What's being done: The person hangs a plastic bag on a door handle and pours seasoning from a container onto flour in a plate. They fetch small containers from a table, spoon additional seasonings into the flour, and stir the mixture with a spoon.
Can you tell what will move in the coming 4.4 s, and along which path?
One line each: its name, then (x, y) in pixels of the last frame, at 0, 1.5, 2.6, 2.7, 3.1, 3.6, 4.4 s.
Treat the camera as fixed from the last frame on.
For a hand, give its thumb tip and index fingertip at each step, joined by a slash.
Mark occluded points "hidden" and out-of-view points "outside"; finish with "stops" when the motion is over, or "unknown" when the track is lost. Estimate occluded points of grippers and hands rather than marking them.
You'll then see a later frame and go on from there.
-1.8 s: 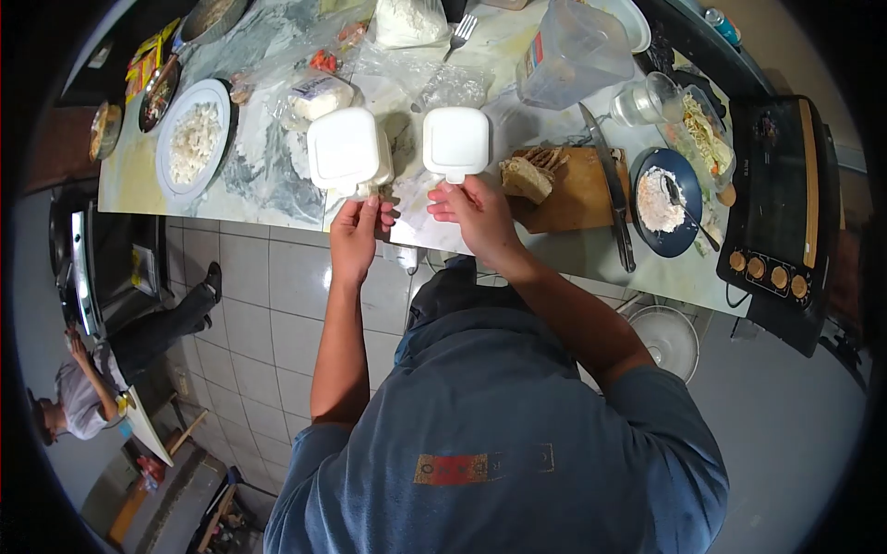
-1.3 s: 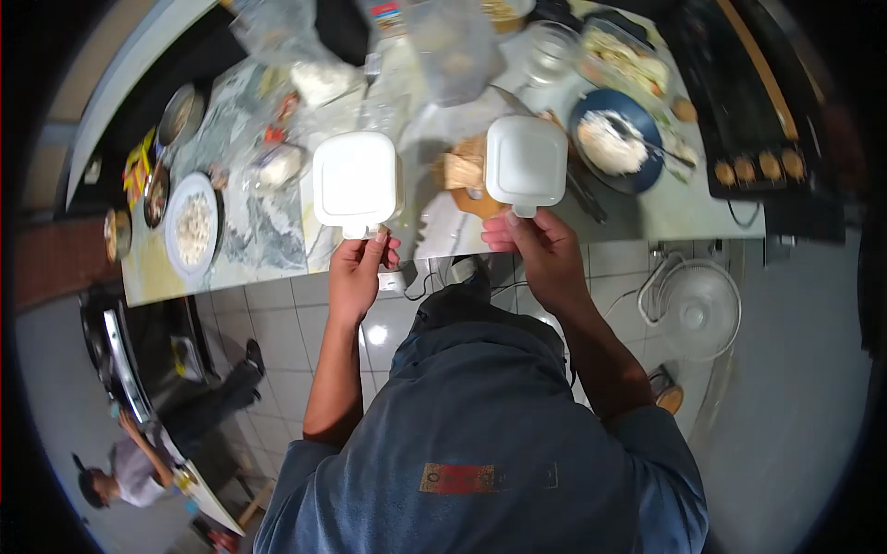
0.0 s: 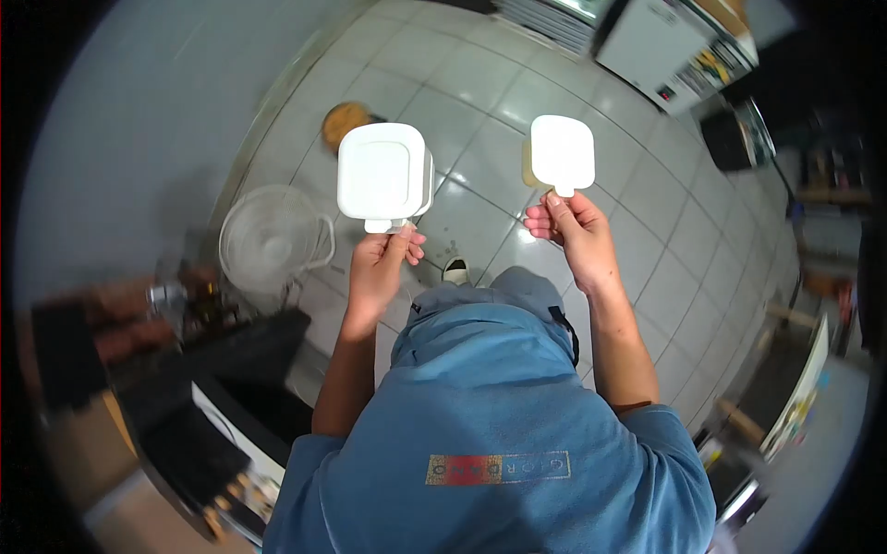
larger white-lidded seasoning container: (384, 173) (860, 267) (850, 359) (848, 363) (838, 371) (833, 373) (838, 367)
smaller white-lidded seasoning container: (560, 154) (845, 320) (837, 389) (836, 390) (828, 388) (825, 388) (834, 381)
left hand: (407, 229)/(417, 231) (843, 256)/(840, 258) (842, 351)/(840, 352) (840, 355)/(838, 356) (829, 363)/(828, 363) (824, 366)/(822, 366) (837, 341)/(836, 341)
right hand: (553, 195)/(538, 200) (835, 318)/(833, 314) (832, 385)/(830, 384) (830, 386)/(829, 385) (821, 384)/(821, 384) (818, 382)/(817, 383) (834, 360)/(831, 360)

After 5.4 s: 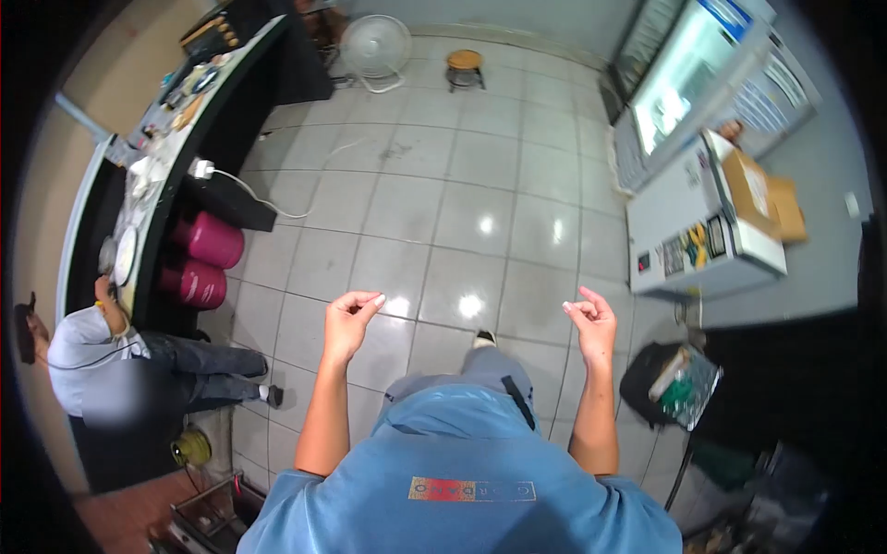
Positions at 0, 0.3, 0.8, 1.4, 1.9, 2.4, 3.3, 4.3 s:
left hand: (381, 300)/(378, 299) (312, 185)/(326, 197) (275, 76)/(276, 77) (234, 62)/(234, 66) (188, 80)/(190, 82) (177, 92)/(176, 85) (185, 83)/(185, 85) (186, 84)/(186, 87)
right hand: (568, 305)/(578, 290) (501, 116)/(502, 110) (399, 34)/(403, 36) (285, 17)/(287, 18) (220, 48)/(226, 48) (205, 59)/(206, 61) (204, 54)/(203, 56) (200, 54)/(199, 56)

